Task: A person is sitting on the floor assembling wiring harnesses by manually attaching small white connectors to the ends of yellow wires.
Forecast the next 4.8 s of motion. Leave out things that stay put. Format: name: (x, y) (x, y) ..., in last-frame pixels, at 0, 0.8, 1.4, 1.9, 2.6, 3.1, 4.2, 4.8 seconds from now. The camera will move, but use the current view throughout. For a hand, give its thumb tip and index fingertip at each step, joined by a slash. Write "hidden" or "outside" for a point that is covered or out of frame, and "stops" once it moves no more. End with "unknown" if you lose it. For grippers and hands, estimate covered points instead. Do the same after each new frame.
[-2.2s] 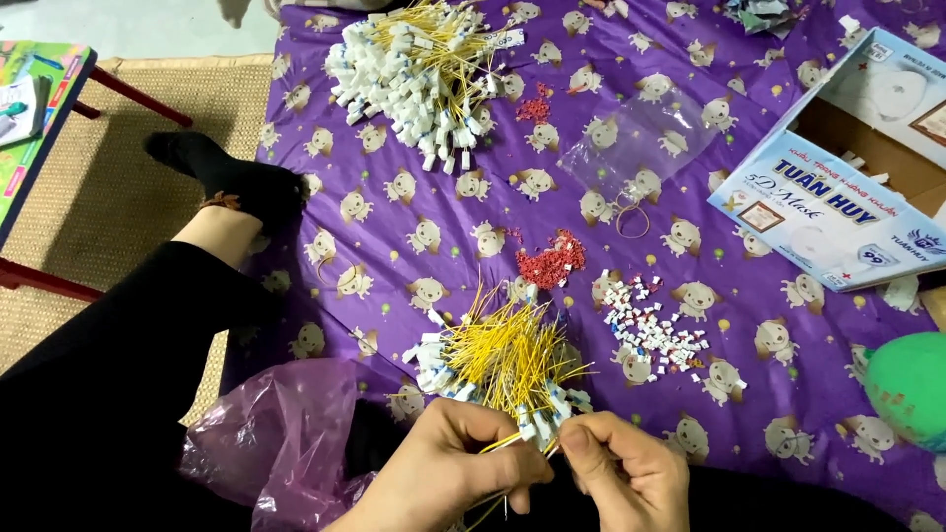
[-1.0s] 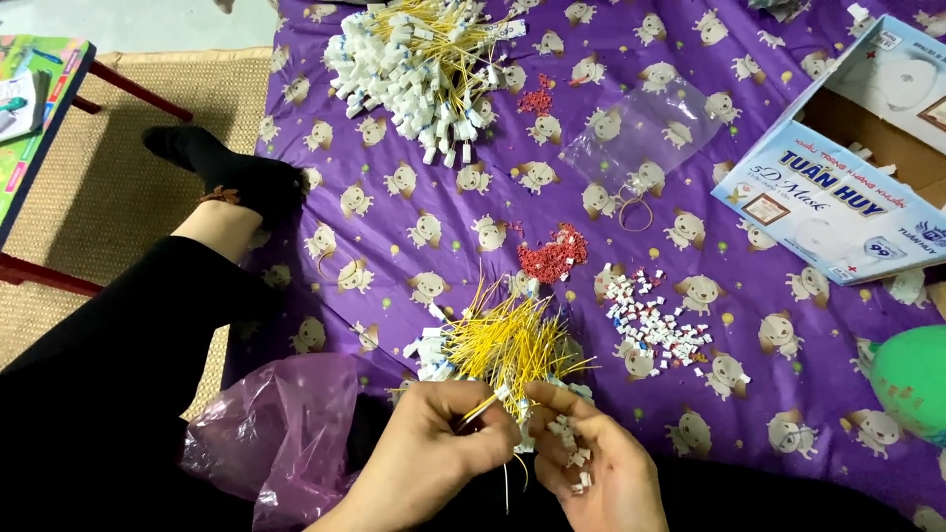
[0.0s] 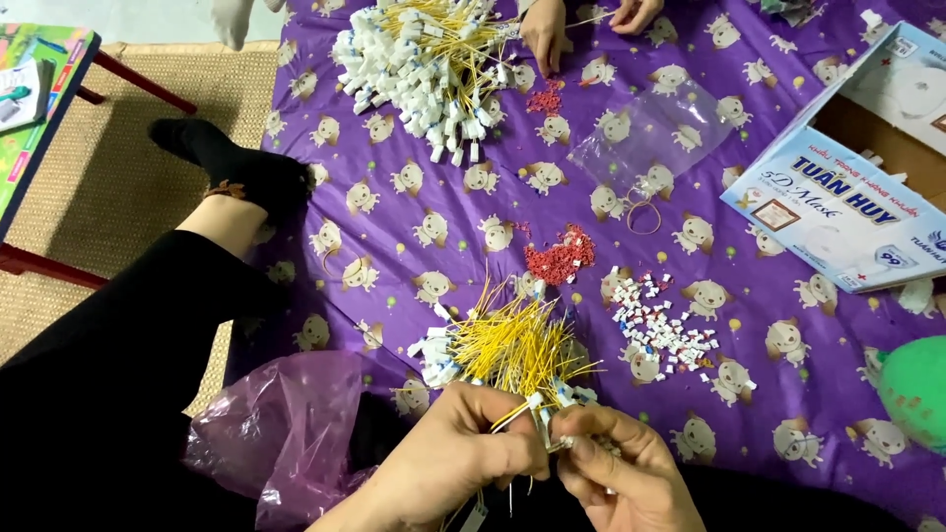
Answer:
small bunch of yellow wires with white connectors: (520, 411) (511, 402) (520, 406) (509, 397) (505, 394) (451, 394) (501, 422) (518, 412)
handful of small white connectors: (608, 461) (597, 448) (605, 442) (592, 439) hidden hidden (582, 469) hidden
yellow and white wire harness: hidden hidden hidden hidden hidden hidden (581, 393) (537, 449)
left hand: (530, 457)/(539, 468) (529, 448)/(533, 454) (537, 444)/(541, 454) (529, 435)/(531, 447) (528, 434)/(529, 446) (469, 397)/(460, 386) (520, 436)/(521, 439) (537, 446)/(548, 452)
right hand: (580, 452)/(563, 430) (565, 443)/(553, 423) (567, 440)/(553, 418) (558, 439)/(547, 415) (550, 443)/(540, 420) (617, 386)/(570, 393) (532, 472)/(523, 461) (583, 433)/(558, 420)

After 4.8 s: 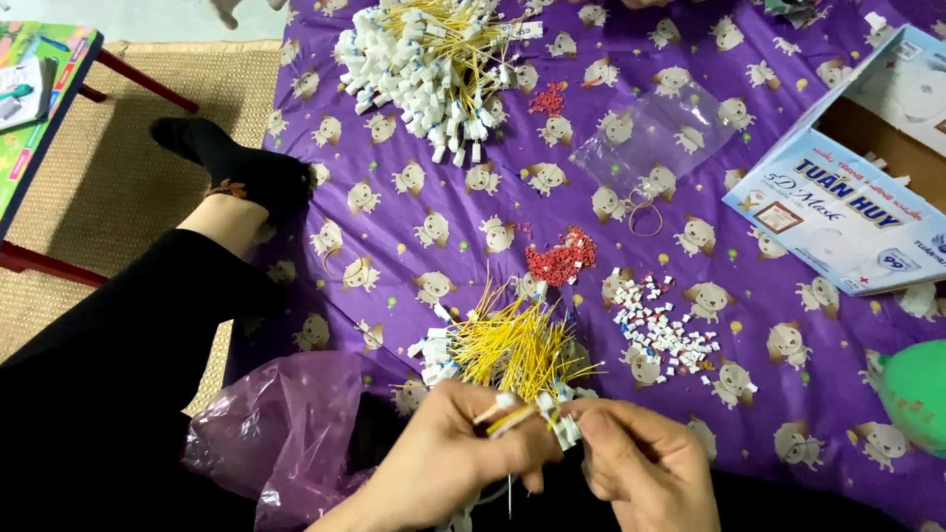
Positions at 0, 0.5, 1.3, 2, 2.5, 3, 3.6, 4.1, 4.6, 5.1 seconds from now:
small bunch of yellow wires with white connectors: (520, 414) (531, 431) (525, 434) (529, 428) (512, 410) (518, 411) (531, 413) (530, 410) (513, 402) (497, 432)
yellow and white wire harness: (540, 451) (526, 489) hidden hidden hidden hidden hidden hidden hidden hidden
left hand: (539, 449)/(551, 454) (545, 469)/(561, 490) (543, 467)/(552, 477) (540, 468)/(549, 484) (526, 449)/(535, 462) (527, 453)/(536, 464) (537, 456)/(543, 472) (536, 449)/(542, 464) (525, 421)/(534, 446) (518, 444)/(516, 411)
right hand: (585, 436)/(560, 422) (587, 439)/(562, 447) (584, 440)/(569, 446) (585, 440)/(568, 451) (604, 419)/(567, 387) (583, 433)/(556, 414) (591, 452)/(569, 428) (587, 452)/(572, 428) (585, 439)/(564, 415) (595, 402)/(561, 412)

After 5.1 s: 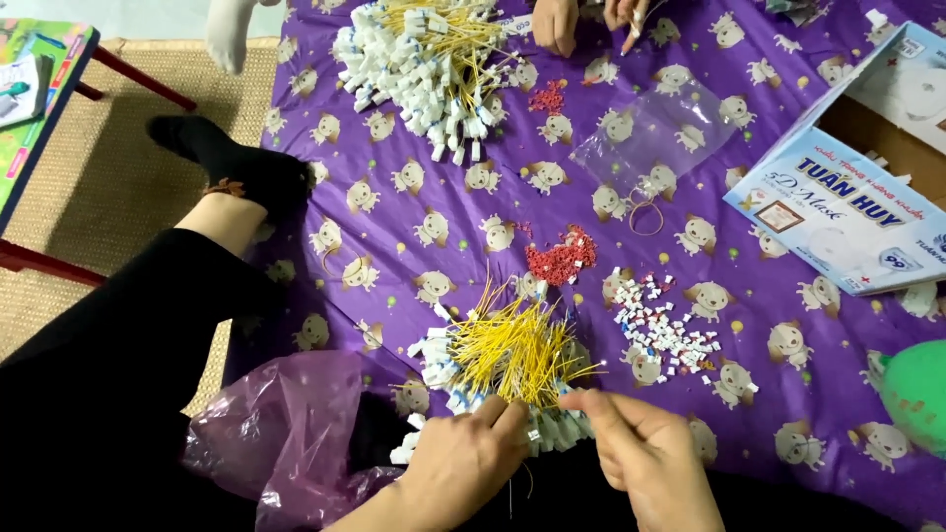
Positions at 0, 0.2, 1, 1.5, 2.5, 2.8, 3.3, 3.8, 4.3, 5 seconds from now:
small bunch of yellow wires with white connectors: (495, 432) (511, 434) (495, 431) (494, 392) (527, 443) (531, 444) (506, 410) (515, 419) (521, 423) (520, 433)
handful of small white connectors: hidden hidden (608, 485) (619, 482) (642, 473) (634, 468) (580, 448) (605, 434) (605, 439) (614, 453)
yellow and white wire harness: hidden (546, 416) (562, 383) (505, 472) hidden hidden hidden hidden hidden hidden
left hand: (516, 443)/(514, 410) (514, 453)/(516, 425) (530, 455)/(527, 458) (531, 424)/(539, 431) (549, 477)/(557, 491) (547, 482)/(537, 499) (521, 448)/(528, 460) (526, 462)/(532, 469) (534, 469)/(540, 477) (535, 484)/(545, 494)
right hand: (593, 400)/(559, 411) (561, 428)/(545, 431) (545, 489)/(542, 481) (569, 478)/(550, 456) (589, 451)/(571, 449) (580, 444)/(562, 448) (588, 407)/(560, 406) (590, 426)/(565, 415) (583, 449)/(567, 426) (587, 470)/(565, 449)

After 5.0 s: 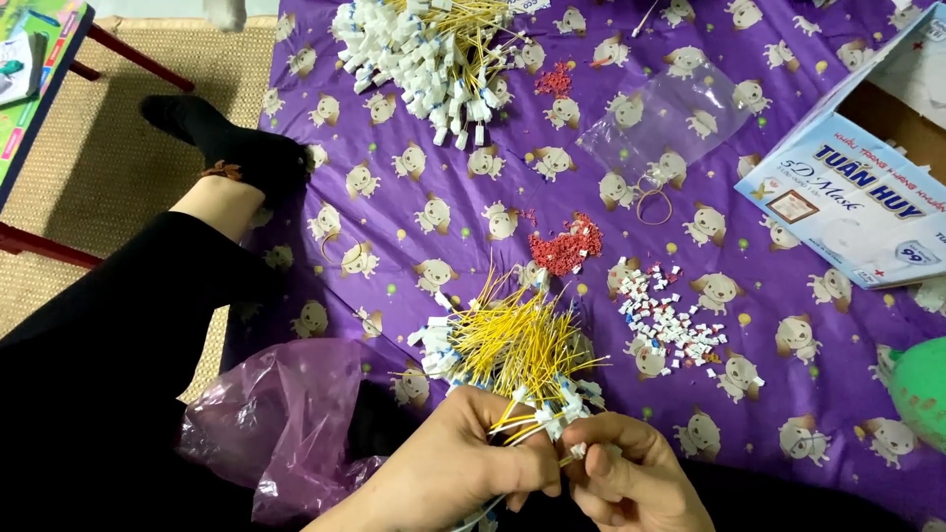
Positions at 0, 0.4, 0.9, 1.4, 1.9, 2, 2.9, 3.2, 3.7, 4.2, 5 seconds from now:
small bunch of yellow wires with white connectors: (526, 423) (525, 415) (488, 377) (510, 428) (481, 425) (489, 433) (495, 406) (496, 418) (495, 399) (538, 439) (530, 437)
yellow and white wire harness: hidden hidden hidden hidden (571, 413) (572, 405) (562, 378) (554, 370) (505, 481) (563, 474) hidden
left hand: (542, 474)/(552, 485) (535, 464)/(546, 473) (510, 396)/(515, 438) (511, 438)/(510, 403) (527, 439)/(477, 478) (532, 455)/(520, 463) (533, 431)/(531, 447) (532, 437)/(524, 454) (537, 432)/(545, 439) (566, 479)/(571, 494) (549, 476)/(554, 492)
right hand: (593, 460)/(572, 439) (584, 464)/(569, 438) (645, 401)/(610, 395) (568, 425)/(556, 436) (566, 483)/(537, 486) (560, 484)/(556, 504) (540, 479)/(551, 510) (536, 487)/(525, 484) (570, 478)/(550, 452) (611, 449)/(586, 432) (588, 446)/(567, 450)

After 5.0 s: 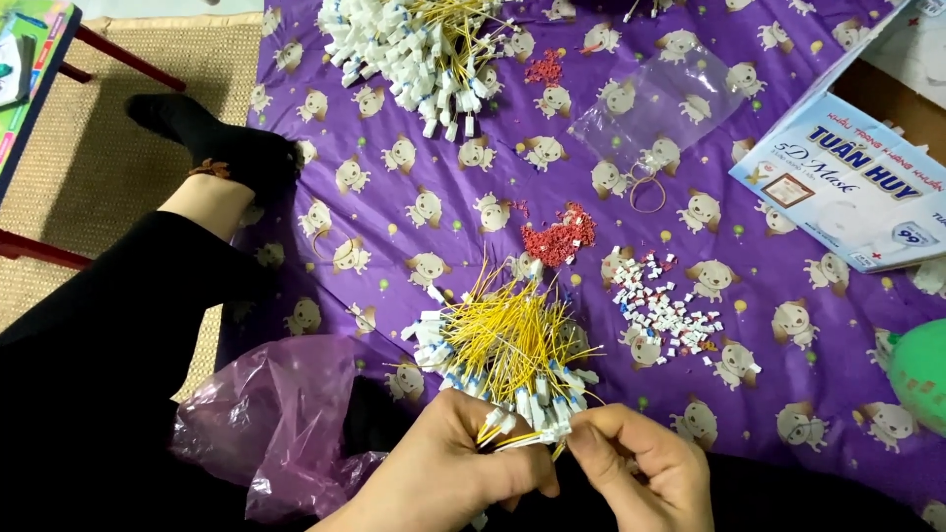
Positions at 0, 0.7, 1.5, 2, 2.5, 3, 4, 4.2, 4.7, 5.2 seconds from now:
small bunch of yellow wires with white connectors: (520, 433) (487, 400) (513, 413) (513, 408) (491, 402) (519, 389) (464, 353) (459, 348) (527, 413) (523, 424)
handful of small white connectors: hidden (575, 444) hidden hidden hidden hidden (583, 475) (546, 503) (663, 439) (653, 438)
yellow and white wire harness: hidden hidden hidden hidden hidden (584, 396) (522, 392) (493, 438) (526, 482) hidden
left hand: (538, 472)/(543, 488) (506, 429)/(509, 454) (531, 453)/(540, 463) (536, 442)/(547, 460) (508, 405)/(505, 401) (533, 409)/(531, 403) (517, 373)/(523, 375) (514, 362)/(523, 370) (561, 448)/(574, 453) (553, 454)/(547, 461)
right hand: (578, 441)/(558, 446) (578, 417)/(542, 380) (590, 430)/(556, 420) (575, 430)/(545, 414) (611, 384)/(599, 372) (580, 413)/(575, 411) (517, 482)/(541, 483) (491, 526)/(512, 510) (608, 422)/(587, 423) (601, 417)/(579, 428)

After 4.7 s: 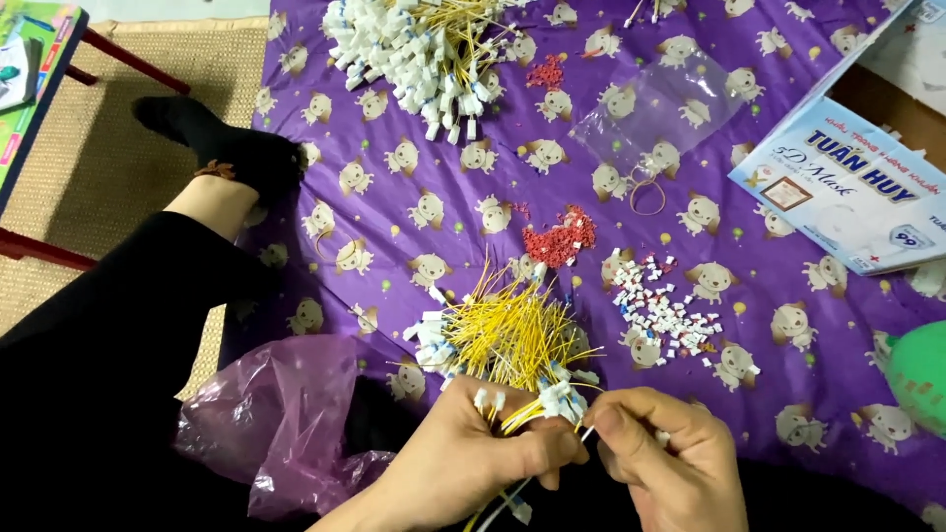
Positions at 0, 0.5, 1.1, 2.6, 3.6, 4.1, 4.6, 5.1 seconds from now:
small bunch of yellow wires with white connectors: (525, 412) (522, 424) (522, 414) (505, 410) (519, 426) (523, 423) (518, 405) (516, 363)
handful of small white connectors: (661, 439) (651, 437) (637, 439) (608, 463) hidden hidden hidden hidden
left hand: (559, 447)/(572, 452) (551, 454)/(545, 461) (551, 443)/(559, 459) (531, 456)/(539, 468) (543, 469)/(541, 485) (539, 470)/(535, 480) (545, 452)/(544, 467) (522, 368)/(508, 370)
right hand: (606, 422)/(585, 423) (599, 417)/(578, 428) (585, 422)/(568, 434) (587, 423)/(562, 416) (590, 432)/(572, 438) (586, 431)/(572, 436) (575, 421)/(559, 421) (601, 387)/(592, 407)

